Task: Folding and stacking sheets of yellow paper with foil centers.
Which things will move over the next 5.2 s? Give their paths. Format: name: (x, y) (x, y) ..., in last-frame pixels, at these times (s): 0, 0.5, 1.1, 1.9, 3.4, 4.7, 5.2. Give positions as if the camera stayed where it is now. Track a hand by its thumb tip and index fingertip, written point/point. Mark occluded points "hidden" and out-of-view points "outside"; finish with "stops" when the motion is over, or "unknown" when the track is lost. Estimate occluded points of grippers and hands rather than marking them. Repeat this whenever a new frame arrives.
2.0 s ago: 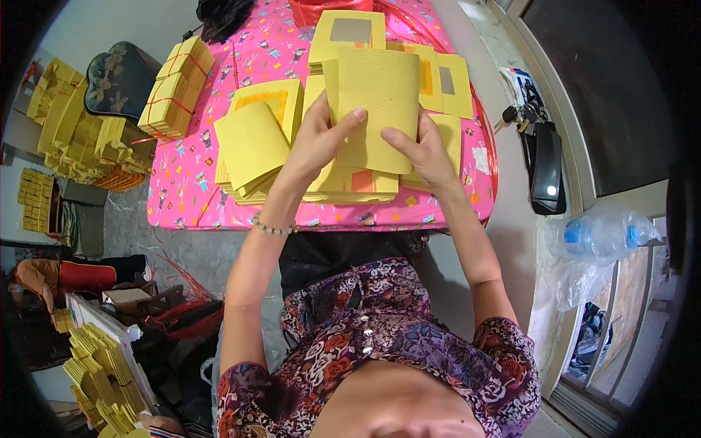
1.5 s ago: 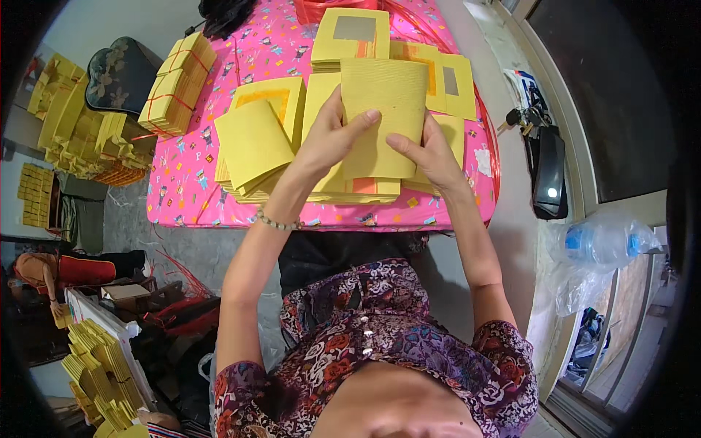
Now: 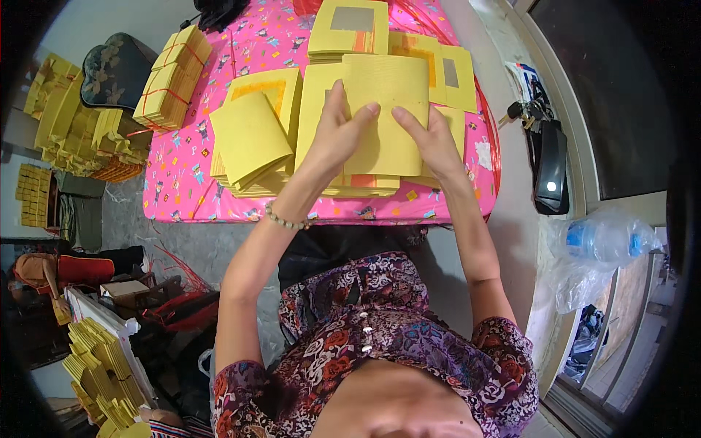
bunch of yellow foil-centered paper sheets: (383, 114) (424, 119) (481, 144) (462, 141) (454, 144) (445, 145) (434, 141)
left hand: (377, 104)/(364, 79) (399, 121)/(388, 84) (413, 132)/(403, 93) (416, 118)/(408, 105) (418, 134)/(405, 119) (423, 134)/(406, 118) (441, 128)/(426, 104)
right hand: (395, 110)/(392, 98) (417, 131)/(414, 110) (463, 112)/(450, 114) (453, 130)/(441, 137) (444, 166)/(450, 181) (438, 144)/(451, 119) (437, 142)/(451, 117)

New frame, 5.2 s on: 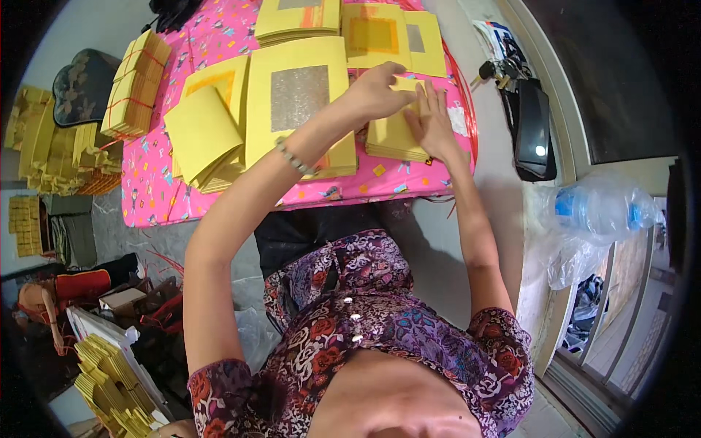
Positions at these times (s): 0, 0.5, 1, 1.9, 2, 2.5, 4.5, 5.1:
bunch of yellow foil-centered paper sheets: (299, 99) (299, 99) (299, 99) (301, 102) (300, 101) (289, 76) (334, 84) (339, 89)
left hand: (405, 96)/(387, 73) (300, 171)/(299, 138) (300, 171)/(296, 147) (303, 169)/(296, 147) (304, 167)/(297, 143) (250, 137)/(251, 121) (308, 76)/(313, 57) (319, 77)/(324, 68)
right hand: (407, 112)/(420, 85) (372, 139)/(374, 103) (353, 156)/(357, 149) (349, 150)/(356, 147) (349, 147)/(355, 144) (352, 98)/(365, 57) (338, 90)/(343, 58) (343, 86)/(343, 73)

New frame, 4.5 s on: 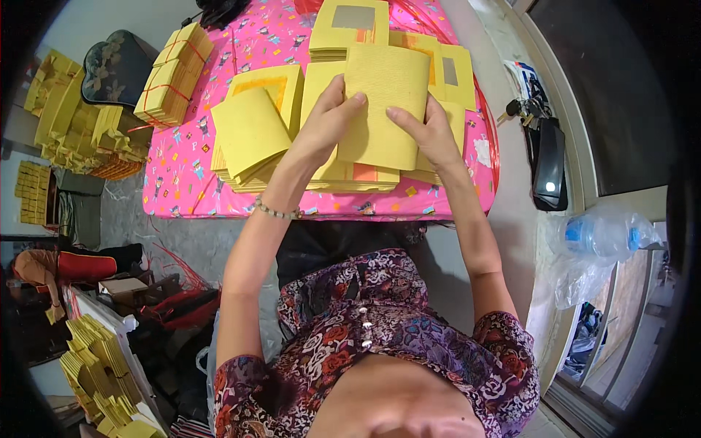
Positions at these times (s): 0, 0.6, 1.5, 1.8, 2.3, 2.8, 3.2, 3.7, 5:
bunch of yellow foil-centered paper sheets: (382, 106) (384, 112) (387, 115) (386, 118) (393, 120) (409, 127) (416, 125) (430, 125) (444, 119)
left hand: (365, 95)/(368, 79) (371, 98)/(374, 90) (367, 117)/(365, 91) (365, 123)/(358, 95) (371, 113)/(368, 88) (396, 105)/(395, 91) (402, 105)/(399, 107) (417, 105)/(412, 108) (432, 98)/(422, 105)
right hand: (389, 112)/(394, 84) (392, 109)/(390, 97) (388, 136)/(397, 98) (387, 140)/(394, 104) (405, 121)/(399, 105) (446, 93)/(431, 98) (447, 115)/(434, 128) (445, 140)/(437, 148) (461, 127)/(451, 128)

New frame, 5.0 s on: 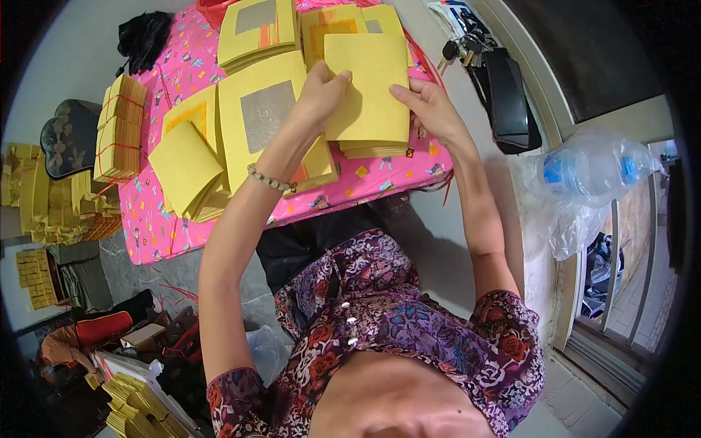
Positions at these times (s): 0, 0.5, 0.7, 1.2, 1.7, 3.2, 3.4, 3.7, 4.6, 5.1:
bunch of yellow foil-centered paper sheets: (367, 88) (369, 103) (372, 107) (371, 109) (371, 110) (331, 115) stops
left hand: (351, 69)/(345, 79) (354, 95)/(348, 95) (356, 101)/(349, 99) (359, 101)/(349, 102) (357, 104)/(350, 102) (281, 185)/(272, 154) (281, 190)/(272, 166) (280, 187)/(272, 169) (281, 183)/(275, 167) (280, 172)/(272, 158)
right hand: (391, 89)/(385, 92) (389, 114)/(396, 117) (390, 118)/(397, 118) (390, 119)/(400, 121) (392, 118)/(409, 104) (353, 123)/(352, 91) (331, 172)/(324, 148) (327, 170)/(328, 157) (325, 162)/(327, 158) (309, 147)/(313, 137)

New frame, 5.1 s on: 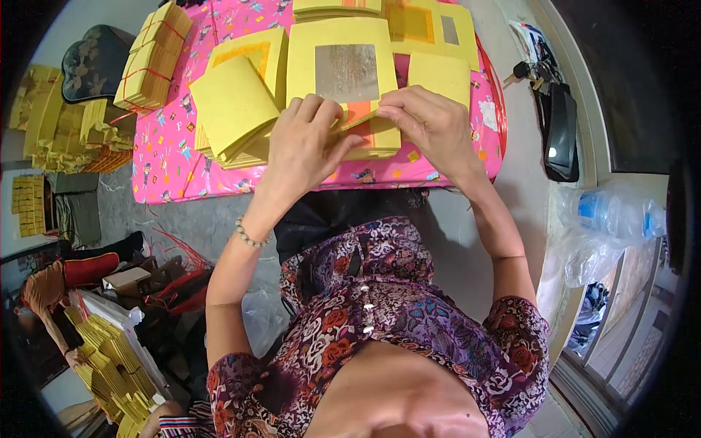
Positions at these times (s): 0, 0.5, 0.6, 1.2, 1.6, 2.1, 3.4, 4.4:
bunch of yellow foil-centered paper sheets: (345, 74) (324, 57) (330, 70) (366, 74) (380, 74) (386, 80) (390, 93) (394, 90)
left hand: (342, 134)/(340, 116) (280, 106)/(278, 95) (277, 111)/(274, 100) (335, 104)/(336, 84) (366, 82)/(346, 41) (375, 67)/(371, 48) (377, 84)/(368, 54) (381, 72)/(381, 72)
right hand: (387, 117)/(392, 108) (385, 87)/(415, 38) (381, 86)/(417, 33) (364, 124)/(381, 41) (381, 88)/(390, 51) (393, 73)/(392, 57) (407, 83)/(408, 60) (412, 64)/(400, 67)

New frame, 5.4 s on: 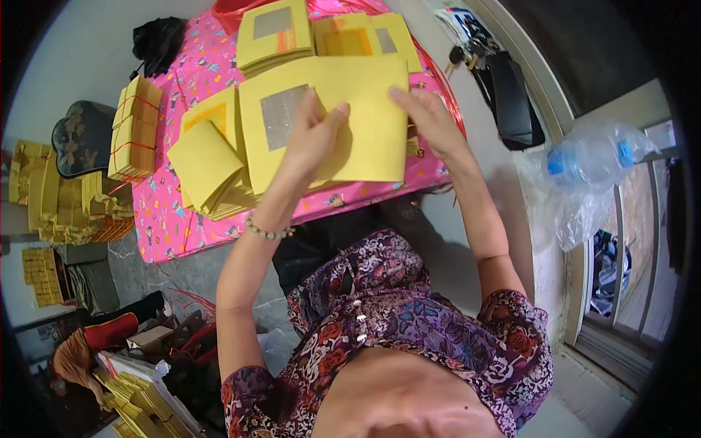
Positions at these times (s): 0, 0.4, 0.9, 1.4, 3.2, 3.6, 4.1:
bunch of yellow foil-centered paper sheets: (359, 118) (379, 100) (380, 93) (386, 104) (384, 111) (385, 114) (376, 109)
left hand: (350, 104)/(345, 86) (359, 83)/(358, 77) (360, 81)/(357, 73) (369, 89)/(366, 83) (374, 106)/(352, 97) (380, 108)/(353, 96) (360, 96)/(348, 77)
right hand: (394, 89)/(384, 104) (395, 95)/(388, 107) (402, 124)/(396, 131) (412, 72)/(401, 80) (400, 101)/(415, 87) (390, 114)/(395, 84) (388, 110)/(394, 80)

